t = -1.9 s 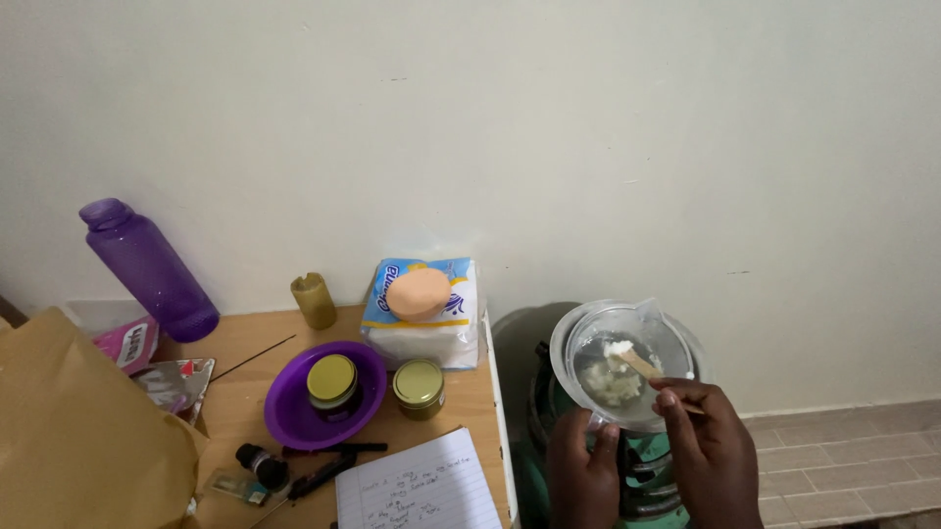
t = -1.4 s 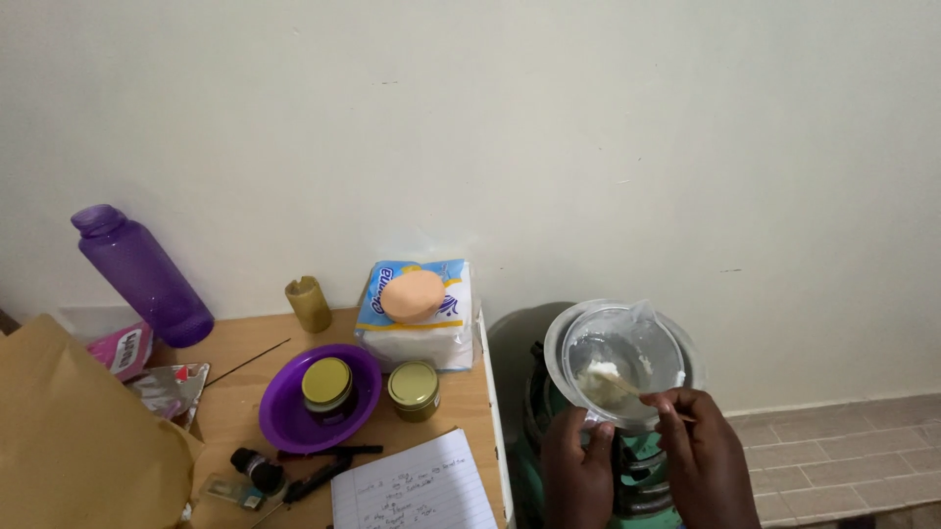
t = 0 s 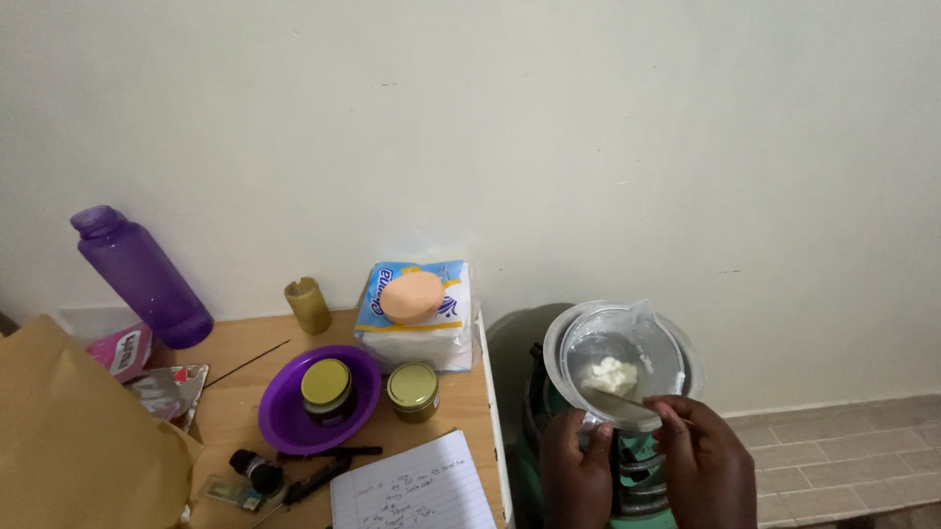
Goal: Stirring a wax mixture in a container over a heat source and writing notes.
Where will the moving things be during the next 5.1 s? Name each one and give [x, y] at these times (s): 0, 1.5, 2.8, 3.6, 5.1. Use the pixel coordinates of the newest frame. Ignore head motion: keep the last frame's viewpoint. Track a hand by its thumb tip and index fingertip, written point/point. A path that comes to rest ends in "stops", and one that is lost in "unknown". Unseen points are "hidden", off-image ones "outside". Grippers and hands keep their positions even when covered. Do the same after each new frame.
wooden stirring stick: [635, 407] [627, 408] [626, 416] [632, 413] [641, 374]
right hand: [666, 411]/[648, 404] [652, 411]/[636, 408] [630, 419]/[624, 413] [636, 412]/[633, 417] [663, 370]/[650, 371]

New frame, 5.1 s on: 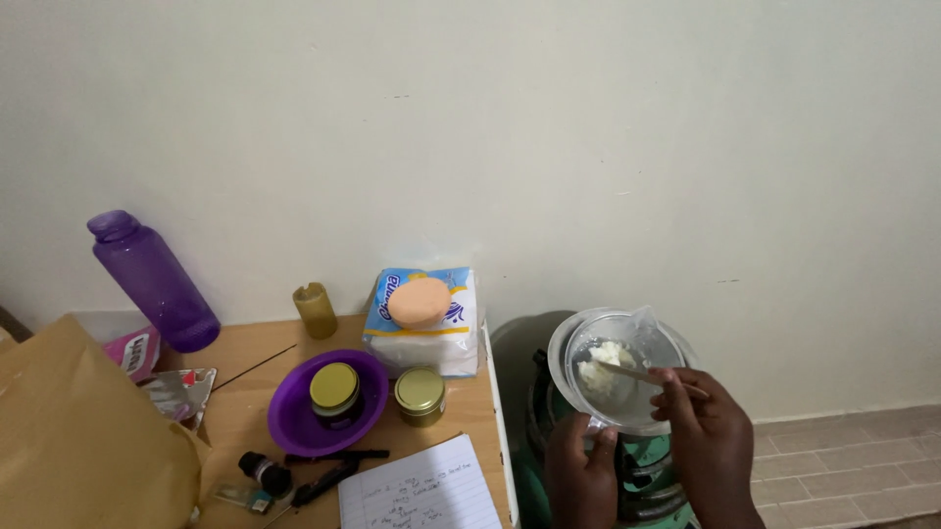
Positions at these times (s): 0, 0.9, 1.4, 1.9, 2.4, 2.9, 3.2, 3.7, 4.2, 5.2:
wooden stirring stick: [647, 378] [651, 397] [649, 387] [653, 385] [659, 391] [633, 405] [636, 400] [658, 381] [646, 407] [671, 377]
right hand: [669, 374]/[655, 376] [670, 398]/[658, 402] [661, 398]/[653, 395] [665, 389]/[654, 388] [693, 388]/[672, 387] [654, 409]/[640, 406] [652, 413]/[639, 407] [668, 386]/[657, 381] [668, 388]/[659, 412] [693, 381]/[675, 376]

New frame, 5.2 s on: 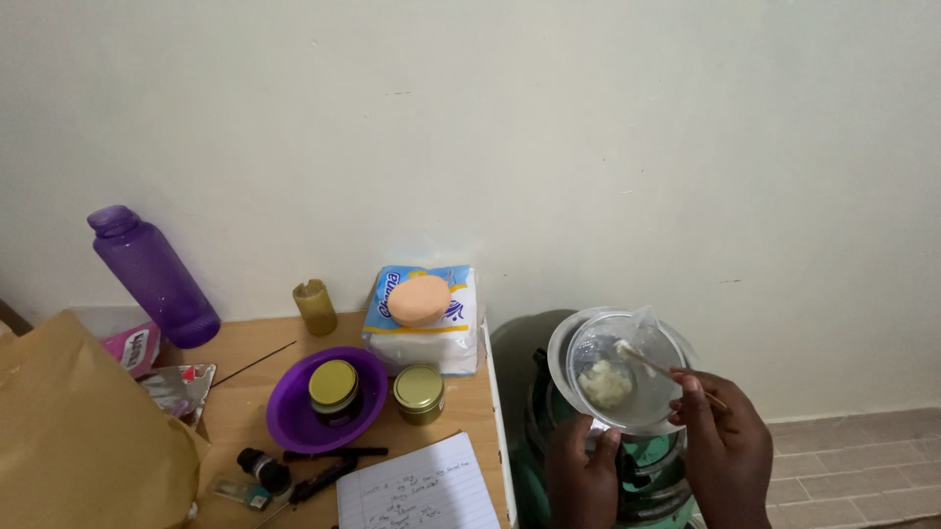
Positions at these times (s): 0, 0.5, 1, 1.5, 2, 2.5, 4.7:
wooden stirring stick: [670, 376] [647, 403] [622, 403] [642, 380] [659, 393] [705, 436] [752, 453]
right hand: [692, 380]/[675, 375] [665, 398]/[648, 409] [627, 408]/[614, 405] [655, 390]/[641, 386] [705, 383]/[669, 379] [765, 433]/[759, 438] [880, 463]/[857, 493]

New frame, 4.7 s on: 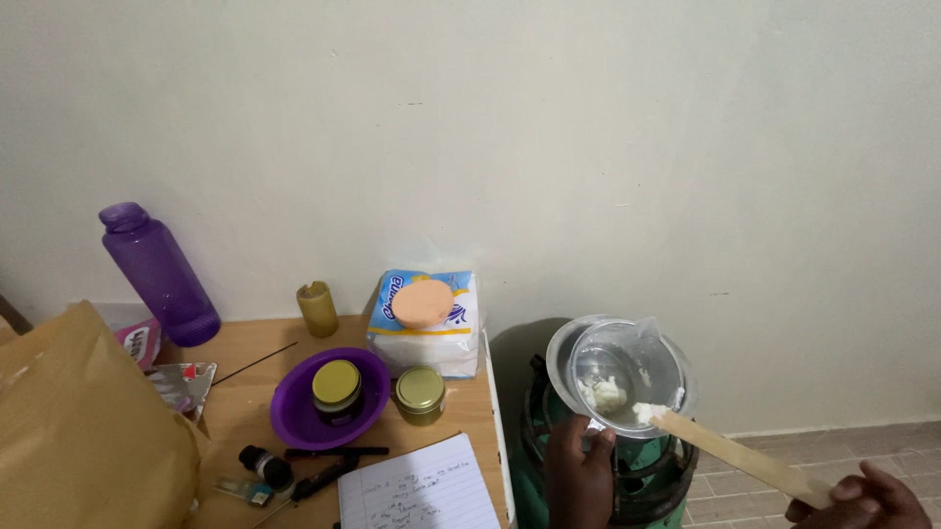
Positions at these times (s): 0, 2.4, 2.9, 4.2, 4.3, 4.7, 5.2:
wooden stirring stick: [743, 457] [774, 421] [718, 385] [625, 404] [621, 394] [632, 372] [612, 389]
right hand: [863, 466]/[842, 495] [866, 452]/[849, 459] [779, 402]/[740, 387] [654, 393]/[638, 394] [644, 388]/[628, 382] [654, 377]/[634, 359] [641, 372]/[620, 374]

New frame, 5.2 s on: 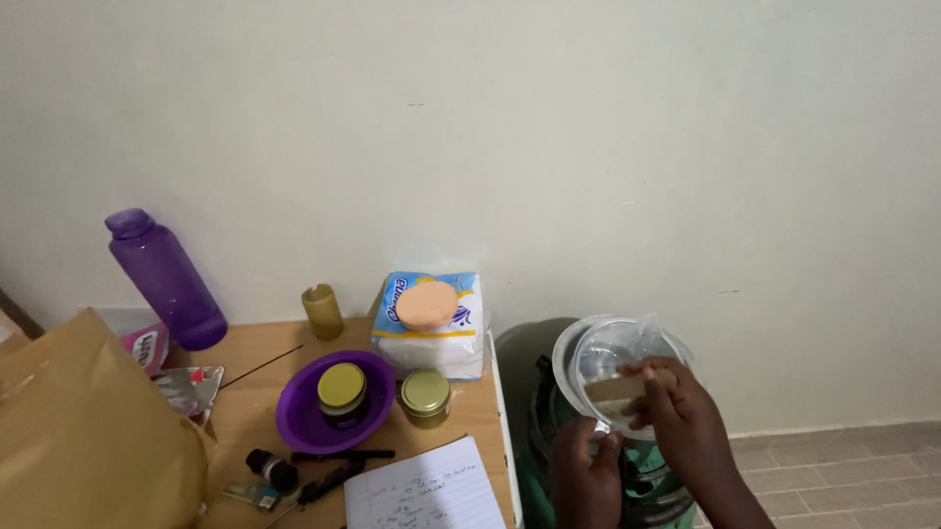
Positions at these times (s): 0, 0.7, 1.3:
wooden stirring stick: [622, 388] [652, 379] [640, 386]
right hand: [652, 370]/[630, 373] [652, 381]/[650, 385] [670, 394]/[647, 383]

